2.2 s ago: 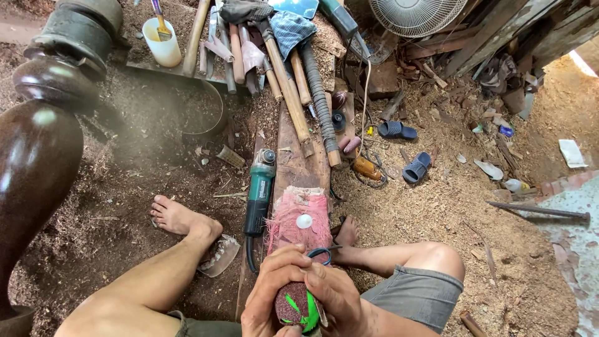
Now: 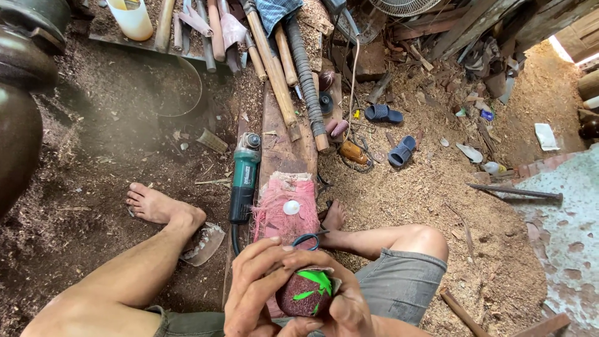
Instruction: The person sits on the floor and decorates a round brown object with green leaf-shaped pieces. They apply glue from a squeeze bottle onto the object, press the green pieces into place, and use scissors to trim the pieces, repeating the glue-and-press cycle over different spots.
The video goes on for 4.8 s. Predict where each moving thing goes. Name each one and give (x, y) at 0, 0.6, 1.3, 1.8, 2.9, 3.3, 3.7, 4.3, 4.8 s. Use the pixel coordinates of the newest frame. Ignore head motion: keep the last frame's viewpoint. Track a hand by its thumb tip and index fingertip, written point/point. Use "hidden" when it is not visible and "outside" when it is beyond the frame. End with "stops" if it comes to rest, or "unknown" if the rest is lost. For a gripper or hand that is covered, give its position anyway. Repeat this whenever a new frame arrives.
rounded brown object with green markings: (305, 293) (309, 288) (265, 262) (251, 265) (266, 283) (268, 286) (267, 285) (262, 266) (277, 181)
white squeeze glue bottle: (291, 208) (291, 208) (291, 208) (291, 211) (361, 253) (359, 254) (361, 255) (361, 239) (301, 228)
left hand: outside/(280, 304) (310, 302)/(290, 280) (266, 280)/(241, 252) (259, 286)/(230, 251) (252, 269)/(258, 257) (260, 272)/(264, 260) (262, 274)/(264, 259) (257, 264)/(257, 244) (284, 189)/(277, 168)
right hand: (349, 304)/(289, 272) (338, 296)/(298, 269) (350, 196)/(349, 177) (288, 224)/(290, 204) (379, 293)/(366, 242) (371, 294)/(362, 246) (371, 289)/(363, 245) (365, 264)/(358, 229) (295, 238)/(294, 222)

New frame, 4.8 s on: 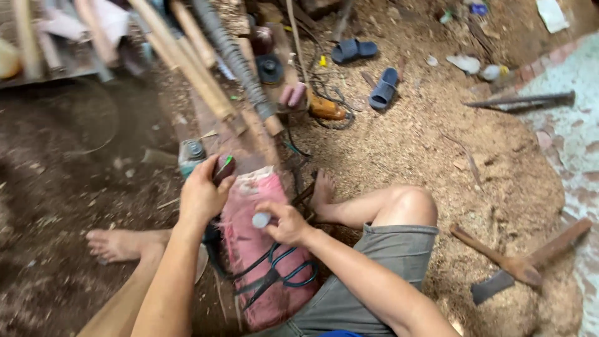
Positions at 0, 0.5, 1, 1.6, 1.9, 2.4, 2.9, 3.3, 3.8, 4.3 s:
rounded brown object with green markings: (221, 170) (230, 169) (229, 176) (231, 173) (231, 172) (236, 172) (237, 166) (224, 271) outside outside
left hand: (232, 177)/(216, 155) (236, 181)/(224, 155) (233, 187)/(230, 167) (233, 190)/(232, 167) (231, 190)/(230, 165) (237, 188)/(237, 170) (240, 179)/(235, 157) (190, 298)/(222, 237) outside/(244, 319) outside/(255, 315)
right hand: (263, 224)/(257, 209) (266, 195)/(262, 180) (239, 173)/(238, 167) (241, 175)/(240, 165) (240, 175)/(239, 166) (241, 175)/(236, 163) (242, 166)/(236, 147) (274, 290)/(245, 225) outside outside

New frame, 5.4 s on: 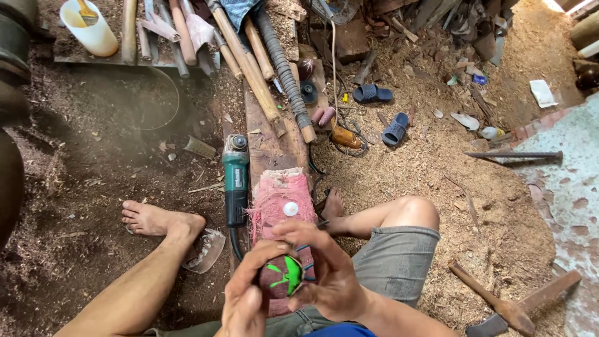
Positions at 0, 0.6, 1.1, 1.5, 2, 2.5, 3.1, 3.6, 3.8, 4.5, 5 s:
rounded brown object with green markings: (281, 277) (284, 286) (283, 302) (276, 304) (267, 317) (273, 302) (285, 305) (287, 302) (287, 302) (281, 297) (271, 289)
scissors with teal handles: (305, 262) (305, 262) (305, 262) (305, 262) (297, 250) (324, 278) (328, 281) (329, 275) (333, 274) (353, 251) (312, 242)
left hand: (253, 291)/(283, 252) (297, 313)/(292, 256) (301, 326)/(294, 273) (277, 329)/(292, 283) (278, 326)/(282, 296) (286, 331)/(289, 274) (300, 316)/(300, 271) (300, 315)/(306, 266) (302, 315)/(307, 266) (295, 317)/(295, 271) (282, 312)/(281, 264)
right hand: (298, 305)/(292, 239) (307, 302)/(316, 291) (303, 308)/(316, 304) (322, 228)/(319, 217) (304, 266)/(289, 251) (332, 293)/(316, 269) outside/(329, 254) outside/(321, 259) (360, 328)/(324, 258) (360, 307)/(357, 255) (327, 268)/(312, 236)

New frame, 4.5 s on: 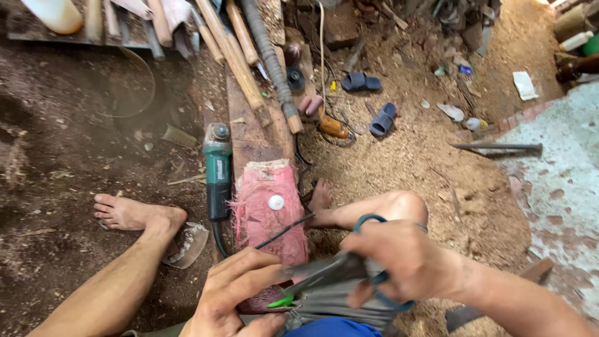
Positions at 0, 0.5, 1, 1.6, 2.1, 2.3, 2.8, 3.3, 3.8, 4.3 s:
rounded brown object with green markings: (267, 300) (257, 293) (252, 315) (257, 303) (235, 291) (228, 290) (200, 279) (205, 294) stops
white squeeze glue bottle: (276, 202) (276, 202) (276, 202) (276, 202) (273, 202) (280, 206) (329, 279) (308, 285) (317, 289) (316, 286)
scissors with teal handles: (348, 267) (299, 239) (282, 246) (281, 253) stops
left hand: (282, 320)/(282, 272) (268, 317)/(267, 266) (268, 328)/(264, 284) outside/(269, 276) (250, 301)/(253, 285) (241, 289)/(244, 287) (216, 287)/(213, 276) (225, 289)/(225, 289) (229, 293)/(225, 293) (230, 294)/(226, 291)
right hand: (349, 306)/(346, 254) (313, 262)/(298, 230) (291, 260)/(278, 242) (292, 241)/(287, 221) (273, 213)/(270, 192) (277, 218)/(275, 197) (351, 313)/(349, 257) (327, 318)/(332, 260) (331, 319)/(336, 264) (323, 316)/(331, 261)

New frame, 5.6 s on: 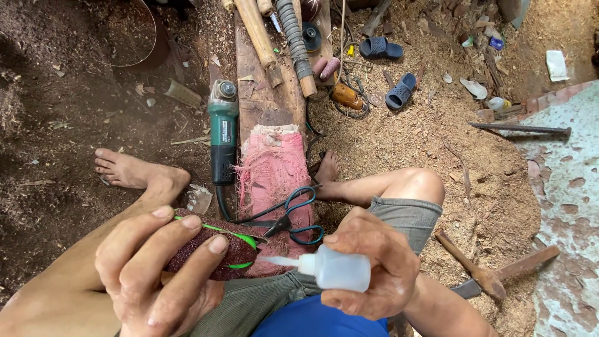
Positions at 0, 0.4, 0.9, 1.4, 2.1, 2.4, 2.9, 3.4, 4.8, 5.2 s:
rounded brown object with green markings: (213, 249) (209, 245) (217, 229) (250, 226) (266, 252) (263, 255) (260, 274) (256, 270) (282, 260) (274, 280)
white squeeze glue bottle: (339, 269) (353, 261) (281, 170) stops
left hand: (227, 250)/(220, 240) (214, 231)/(206, 229) (240, 242)/(201, 195) (241, 262)/(246, 189) (251, 276)/(256, 224) (256, 274)/(253, 229) (262, 285)/(249, 241) (260, 282)/(246, 239) (295, 284)/(290, 236) (287, 297)/(279, 257)
right hand: (325, 297)/(337, 242) (342, 293)/(353, 234) (277, 178)/(276, 159) (295, 227)/(287, 170) (284, 267)/(272, 217) (284, 262)/(274, 218) (283, 263)/(269, 238) (271, 267)/(264, 236) (319, 270)/(303, 241) (299, 291)/(288, 272)

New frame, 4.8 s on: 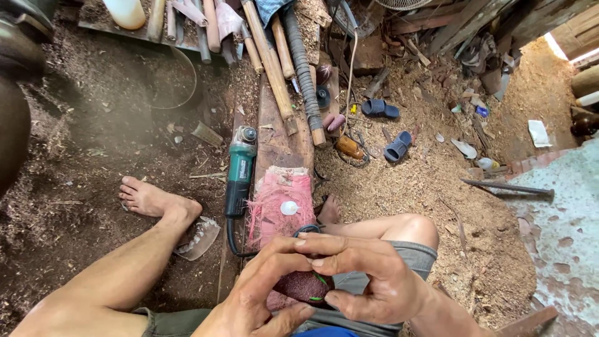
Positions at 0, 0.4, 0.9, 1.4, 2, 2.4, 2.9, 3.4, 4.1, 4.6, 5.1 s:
rounded brown object with green markings: (299, 286) (294, 303) (287, 312) (285, 287) (284, 283) (286, 284) (287, 281) (274, 273) (283, 264) (269, 288) (269, 305)
scissors with teal handles: (308, 231) (308, 231) (308, 231) (308, 231) (308, 231) (308, 231) (308, 231) (308, 231) (308, 231) (308, 231) (297, 256)
left hand: (309, 312)/(307, 264) (304, 322)/(299, 282) (294, 319)/(295, 279) (294, 308)/(289, 268) (293, 304)/(289, 267) (293, 309)/(291, 265) (290, 312)/(287, 257) (279, 305)/(269, 246) (288, 292)/(290, 238) (283, 304)/(284, 266) (285, 326)/(283, 283)
right hand: (333, 297)/(320, 268) (316, 315)/(310, 293) (316, 321)/(305, 301) (313, 301)/(304, 282) (310, 294)/(303, 279) (311, 294)/(304, 276) (324, 279)/(304, 266) (323, 208)/(310, 207) (307, 272)/(313, 261) (324, 255)/(328, 231) (310, 260)/(297, 241)

